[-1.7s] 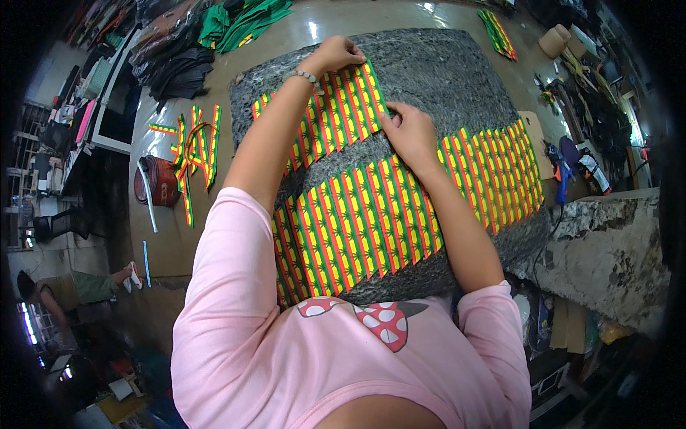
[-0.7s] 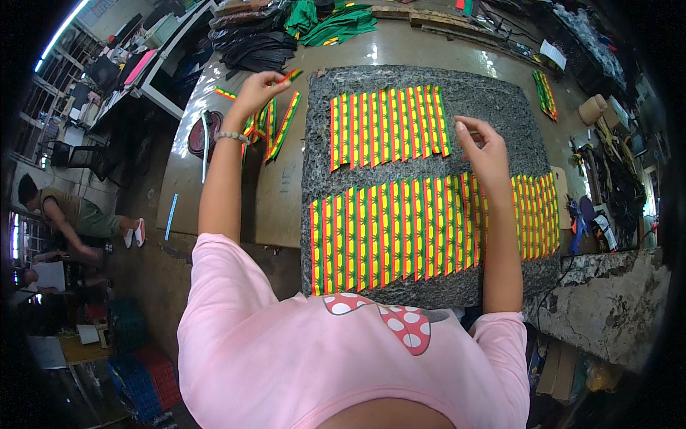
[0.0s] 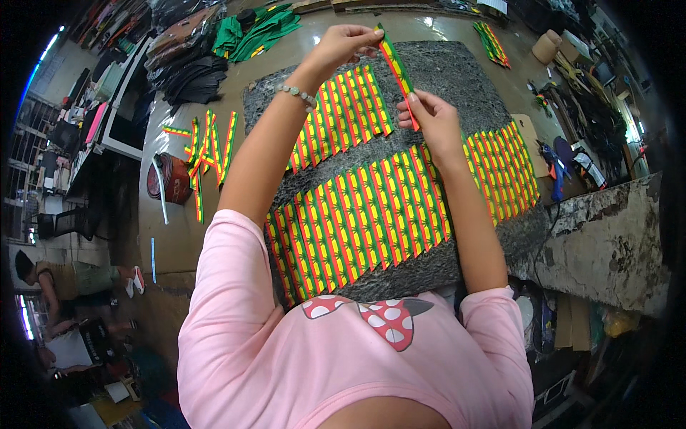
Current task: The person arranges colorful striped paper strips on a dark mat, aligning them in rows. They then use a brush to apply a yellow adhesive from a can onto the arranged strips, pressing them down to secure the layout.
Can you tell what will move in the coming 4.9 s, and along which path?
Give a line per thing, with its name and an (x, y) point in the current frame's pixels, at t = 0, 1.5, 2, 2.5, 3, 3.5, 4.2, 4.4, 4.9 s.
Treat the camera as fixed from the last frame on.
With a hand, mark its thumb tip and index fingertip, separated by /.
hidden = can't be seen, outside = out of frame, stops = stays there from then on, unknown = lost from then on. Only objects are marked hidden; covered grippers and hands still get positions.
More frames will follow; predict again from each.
red, yellow and green strip: (398, 76) (388, 102) stops
red, yellow and green strip: (228, 148) (228, 148) (229, 145) (233, 129) (332, 109) (389, 76) (399, 98) stops
left hand: (383, 37)/(380, 42) (378, 75)/(370, 59) (233, 104)/(228, 102) (237, 98)/(233, 96) (335, 81)/(353, 55) (362, 39)/(365, 42) (390, 71)/(378, 66) stops
right hand: (406, 95)/(401, 94) (395, 122)/(403, 115) (405, 103)/(410, 94) (385, 97)/(385, 80) (378, 81)/(374, 61) (412, 105)/(409, 104) (410, 120)/(415, 113) stops

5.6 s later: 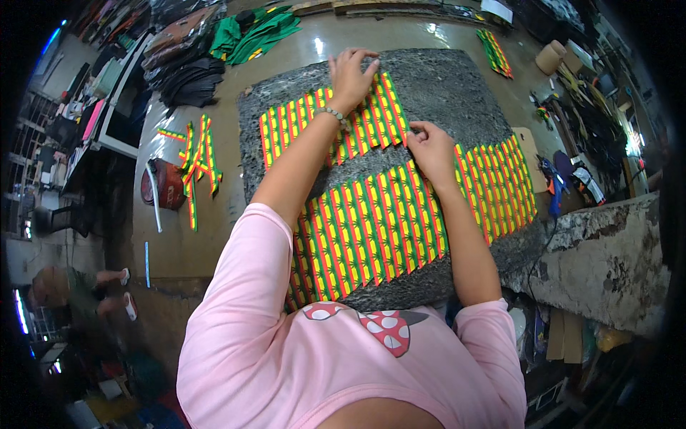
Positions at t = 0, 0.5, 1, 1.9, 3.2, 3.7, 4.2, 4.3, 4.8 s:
red, yellow and green strip: (210, 156) (211, 148) (235, 107) (416, 104) (405, 110) (405, 108) stops
left hand: (380, 64)/(375, 56) (212, 140)/(205, 140) (241, 106)/(233, 99) (400, 65)/(393, 63) (393, 78)/(383, 71) (391, 77)/(384, 71) (382, 56)/(377, 49) (348, 45)/(348, 39) (181, 175)/(143, 162)
right hand: (410, 135)/(413, 126) (408, 127)/(408, 122) (397, 130)/(396, 122) (424, 123)/(426, 117) (413, 130)/(417, 126) (414, 129)/(418, 126) (424, 123)/(423, 122) (426, 122)/(425, 121) (402, 124)/(401, 114)

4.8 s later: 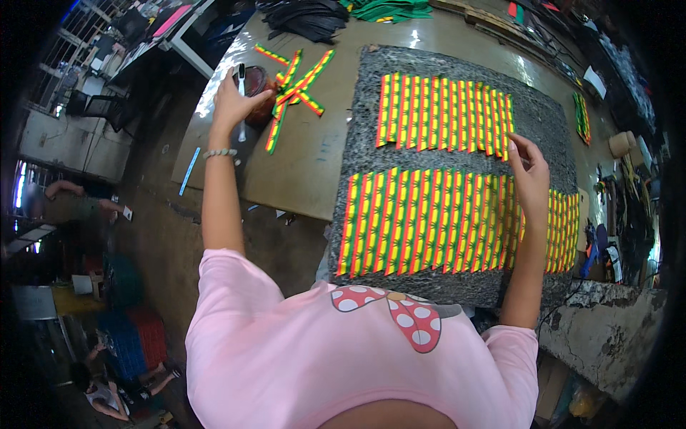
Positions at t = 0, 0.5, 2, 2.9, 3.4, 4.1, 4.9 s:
red adhesive can: (253, 94) (292, 89) (225, 133) (298, 141) (305, 146) (296, 143) (289, 140)
round metal can lid: (249, 82) (287, 75) (211, 132) (295, 135) (300, 135) (229, 160) (243, 133)
white glue brush: (242, 102) (272, 107) (271, 87) (381, 21) (334, 86) (320, 75) (287, 136)
red, yellow and green strip: (275, 127) (332, 102) (277, 153) (301, 94) stops
left hand: (270, 95)/(231, 67) (312, 95)/(251, 65) (238, 133)/(177, 136) (318, 148)/(266, 111) (311, 109)/(307, 105) (202, 154)/(205, 151) (319, 161)/(266, 130)
right hand: (511, 143)/(510, 134) (310, 142)/(298, 147) (272, 107)/(278, 114) (399, 40)/(389, 52) (327, 112)/(335, 119) (335, 105)/(347, 114) (313, 140)/(317, 135)

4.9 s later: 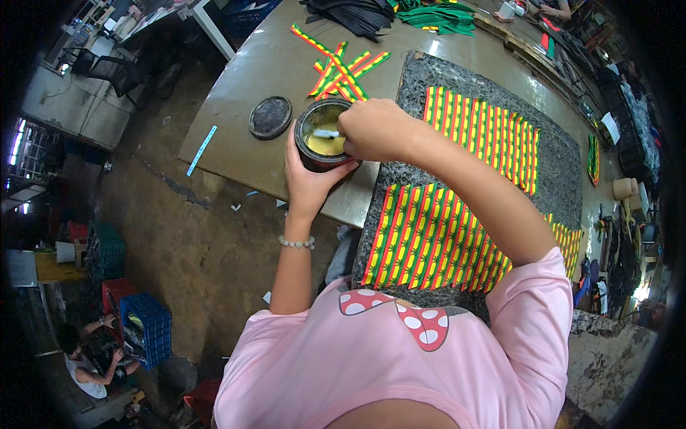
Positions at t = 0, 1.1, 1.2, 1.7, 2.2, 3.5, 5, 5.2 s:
white glue brush: (334, 134) (482, 125) (478, 129) (454, 95) (448, 102) (451, 77) (500, 128) (475, 142)
left hand: (354, 163)/(301, 120) (443, 205)/(464, 192) (456, 196)/(477, 178) (455, 203)/(473, 169) unknown
right hand: (354, 141)/(357, 136) (501, 147)/(492, 136) (496, 150)/(489, 140) (474, 110)/(466, 100) (471, 118)/(462, 109) (466, 87)/(459, 79) (515, 141)/(511, 136) (492, 151)/(490, 143)

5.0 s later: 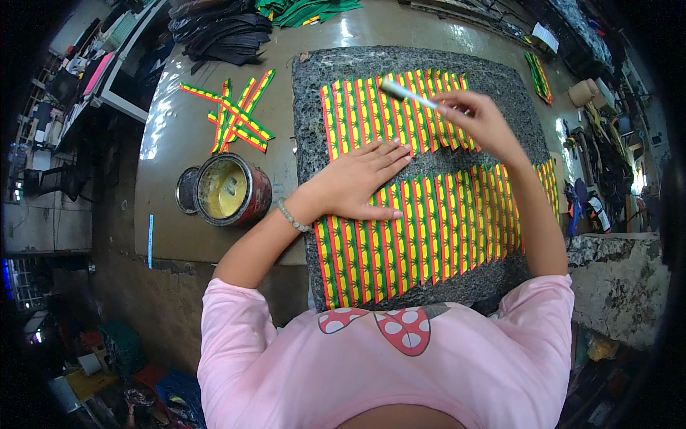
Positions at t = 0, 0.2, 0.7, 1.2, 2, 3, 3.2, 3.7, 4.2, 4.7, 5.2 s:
white glue brush: (413, 97) (395, 120) (391, 127) (415, 110) (225, 186) (453, 79) (425, 118) (416, 109) (428, 63) (412, 67) (221, 179)
left hand: (397, 214)/(405, 155) (403, 222)/(409, 162) (404, 220)/(411, 159) (403, 218)/(411, 157) (408, 223)/(422, 175) (419, 196)/(430, 150) (430, 206)/(438, 154) (429, 207)/(438, 154) (429, 207)/(438, 152) (429, 207)/(439, 153) (438, 212)/(445, 159)
right hand: (435, 104)/(430, 99) (417, 122)/(412, 114) (417, 121)/(409, 111) (442, 113)/(429, 100) (247, 180)/(245, 174) (468, 94)/(459, 84) (442, 118)/(439, 110) (431, 103)/(429, 98) (444, 72)/(437, 64) (428, 71)/(426, 68) (251, 179)/(248, 174)

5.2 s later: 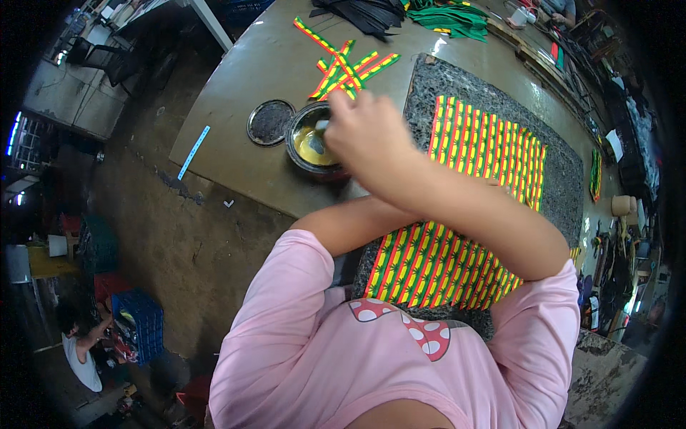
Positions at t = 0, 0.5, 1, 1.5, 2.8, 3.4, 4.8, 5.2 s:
white glue brush: (325, 125) (346, 142) (523, 175) (531, 118) (332, 149) (417, 129) (525, 146) (523, 161)
left hand: (485, 249)/(507, 207) (481, 239)/(509, 208) (481, 242)/(506, 200) (479, 241)/(505, 201) (495, 241)/(508, 218) (493, 247)/(511, 222) (503, 240)/(521, 199) (503, 239)/(521, 198)
right hand: (356, 141)/(355, 135) (368, 148)/(366, 150) (532, 182)/(531, 174) (540, 137)/(539, 127) (351, 153)/(349, 142) (463, 139)/(445, 154) (535, 159)/(536, 152) (534, 173)/(533, 166)

